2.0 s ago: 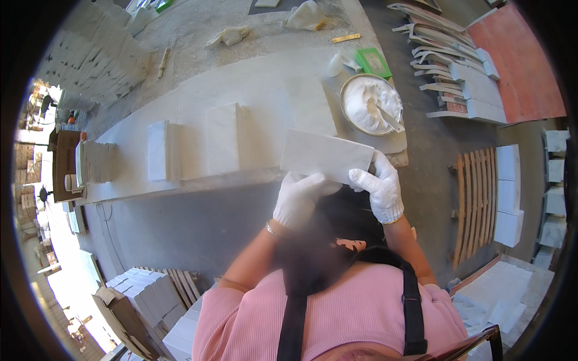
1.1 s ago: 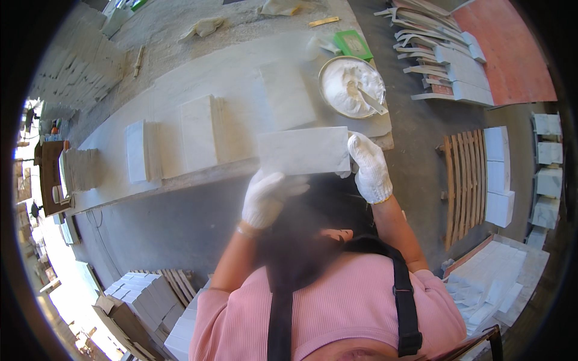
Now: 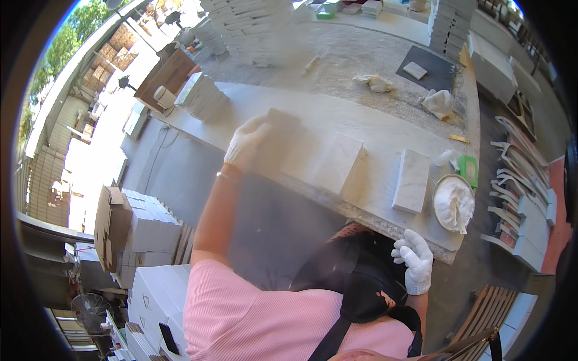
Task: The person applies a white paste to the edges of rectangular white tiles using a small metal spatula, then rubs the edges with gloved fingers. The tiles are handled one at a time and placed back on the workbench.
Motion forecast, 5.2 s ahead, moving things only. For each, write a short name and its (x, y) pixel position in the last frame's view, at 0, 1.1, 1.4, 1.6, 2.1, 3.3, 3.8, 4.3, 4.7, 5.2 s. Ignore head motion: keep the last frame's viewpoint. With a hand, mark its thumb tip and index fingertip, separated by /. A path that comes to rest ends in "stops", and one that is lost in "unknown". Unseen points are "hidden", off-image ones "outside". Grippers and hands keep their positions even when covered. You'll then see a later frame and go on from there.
white marble tile: (413, 180) (413, 180) (413, 180) (413, 180) (413, 180) (397, 242) (398, 238) (397, 234) (375, 208) (333, 159)
left hand: (268, 126)/(272, 119) (348, 181)/(337, 139) (405, 190)/(409, 160) (425, 185)/(430, 161) (379, 210)/(386, 191) (385, 243)/(391, 230) (387, 234)/(396, 225) (381, 223)/(392, 220) (362, 206)/(364, 182) (319, 153)/(319, 140)
right hand: (403, 248)/(407, 232) (407, 244)/(410, 229) (409, 230)/(423, 210) (405, 233)/(423, 213) (402, 235)/(417, 214) (403, 250)/(400, 244) (414, 242)/(407, 235) (412, 237)/(405, 234) (407, 227)/(400, 219) (414, 233)/(412, 225)

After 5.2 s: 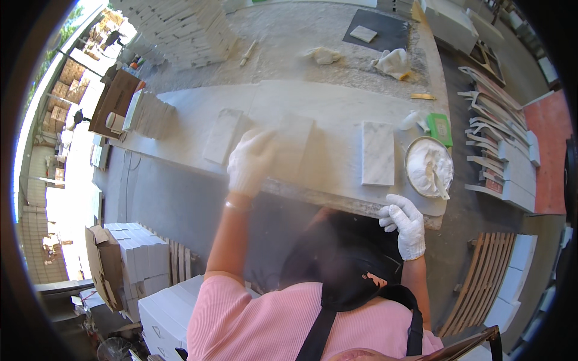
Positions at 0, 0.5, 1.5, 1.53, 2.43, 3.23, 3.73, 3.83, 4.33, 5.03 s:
white marble tile: (378, 153) (378, 153) (369, 196) (369, 198) (219, 134) stops
white marble tile: hidden hidden (381, 150) (381, 150) (381, 150) (378, 176) (379, 180) (377, 185) (372, 190) (374, 193)
left hand: (271, 144)/(268, 131) (364, 194)/(360, 172) (355, 202)/(359, 189) (357, 205)/(360, 188) (213, 126)/(209, 115) (349, 197)/(346, 182) (365, 205)/(359, 186) (364, 211)/(357, 185) (382, 197)/(387, 172) (365, 198)/(367, 187)
right hand: (392, 207)/(388, 198) (390, 197)/(400, 178) (382, 219)/(377, 216) (381, 222)/(376, 218) (388, 218)/(385, 208) (387, 215)/(386, 205) (376, 212)/(372, 212) (375, 217)/(371, 216) (374, 219)/(370, 216) (383, 226)/(384, 215)

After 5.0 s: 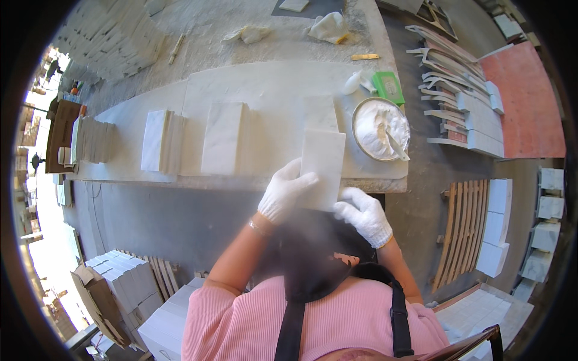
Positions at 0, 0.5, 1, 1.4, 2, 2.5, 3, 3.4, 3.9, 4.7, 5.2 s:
white marble tile: (321, 171) (325, 170) (349, 166) (355, 161) (369, 162) stops
small metal spatula: (396, 148) (393, 142) (397, 140) (394, 141) (389, 145) (404, 137) (388, 145) stops
left hand: (315, 176)/(317, 162) (316, 172)/(319, 160) (335, 165)/(337, 160) (342, 164)/(343, 159) (354, 165)/(355, 158) stops
right hand: (342, 201)/(341, 188) (395, 151)/(398, 139) (408, 148)/(406, 141) (405, 148)/(401, 142) (400, 157)/(397, 147) (411, 151)/(409, 142) (399, 161)/(400, 149) (393, 165)/(395, 149) (390, 165)/(389, 148) (393, 168)/(392, 151) (392, 170)/(391, 154)

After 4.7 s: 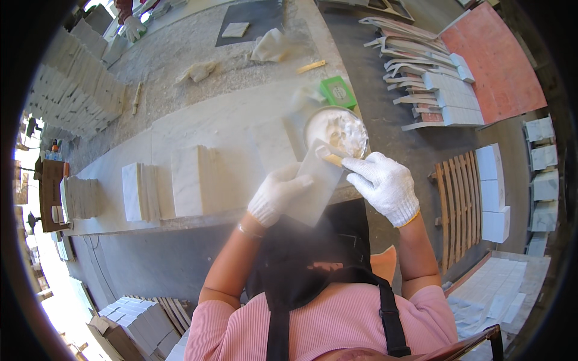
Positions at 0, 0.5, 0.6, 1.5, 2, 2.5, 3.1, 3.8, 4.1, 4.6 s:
white marble tile: (314, 182) (315, 183) (315, 184) (309, 182) (299, 175) (300, 174) (310, 185) stops
small metal spatula: (334, 159) (335, 161) (335, 160) (359, 143) (352, 138) stops
small white squeeze bottle: (301, 99) (301, 99) (301, 99) (301, 99) (301, 99) (327, 96) (352, 160) (347, 160) stops
left hand: (311, 179)/(314, 171) (310, 182)/(313, 173) (310, 182)/(313, 173) (301, 180)/(305, 173) (292, 172)/(296, 167) (291, 172)/(296, 165) (303, 184)/(306, 174) stops
right hand: (352, 175)/(347, 159) (352, 177)/(346, 161) (353, 175)/(347, 159) (369, 156)/(365, 142) (325, 105)/(319, 83) (326, 110)/(319, 91) (351, 170)/(348, 149) (347, 169)/(341, 152) stops

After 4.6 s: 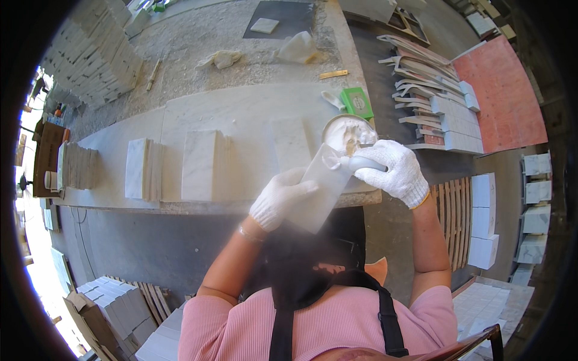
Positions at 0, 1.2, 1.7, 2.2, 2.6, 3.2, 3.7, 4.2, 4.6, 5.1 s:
white marble tile: (320, 187) (310, 173) (322, 141) (283, 172) (285, 164) (282, 164) (285, 171) (287, 174) stops
small metal spatula: (366, 145) (366, 145) (368, 146) (369, 146) (375, 149) (379, 188) (355, 208) (325, 181) (330, 197) (341, 205)
small white squeeze bottle: (363, 164) (315, 94) (307, 96) stops
left hand: (317, 185)/(319, 177) (303, 169)/(305, 163) (329, 144)/(324, 133) (286, 175)/(281, 162) (286, 180)/(284, 157) (295, 178)/(282, 149) (292, 182)/(294, 149) (296, 187)/(298, 156) stops
right hand: (362, 173)/(356, 157) (330, 94)/(326, 82) (384, 137)/(386, 133) (370, 147)/(368, 139) (384, 153)/(383, 144) (386, 188)/(390, 182) (357, 207)/(359, 201) (335, 180)/(338, 169) (337, 200)/(338, 194) (343, 206)/(343, 202)

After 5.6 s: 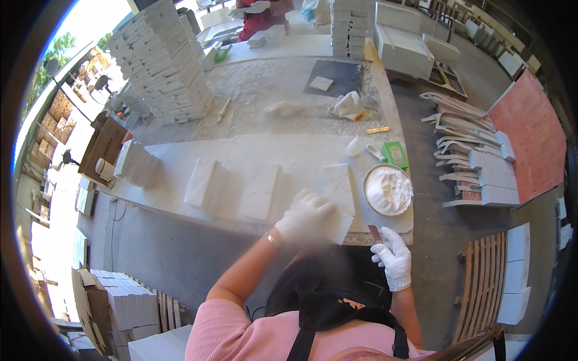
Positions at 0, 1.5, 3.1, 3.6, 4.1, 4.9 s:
small metal spatula: (376, 235) (358, 209) (349, 218) (354, 205) (346, 222) (354, 208)
left hand: (332, 232)/(334, 210) (335, 235)/(335, 196) (336, 233)/(335, 196) (335, 233)/(335, 196) (334, 234)/(335, 193) (331, 234)/(326, 197)
right hand: (378, 246)/(382, 232) (362, 217)/(364, 204) (356, 222)/(352, 209) (358, 215)/(355, 203) (355, 226)/(353, 214) (359, 216)/(358, 202)

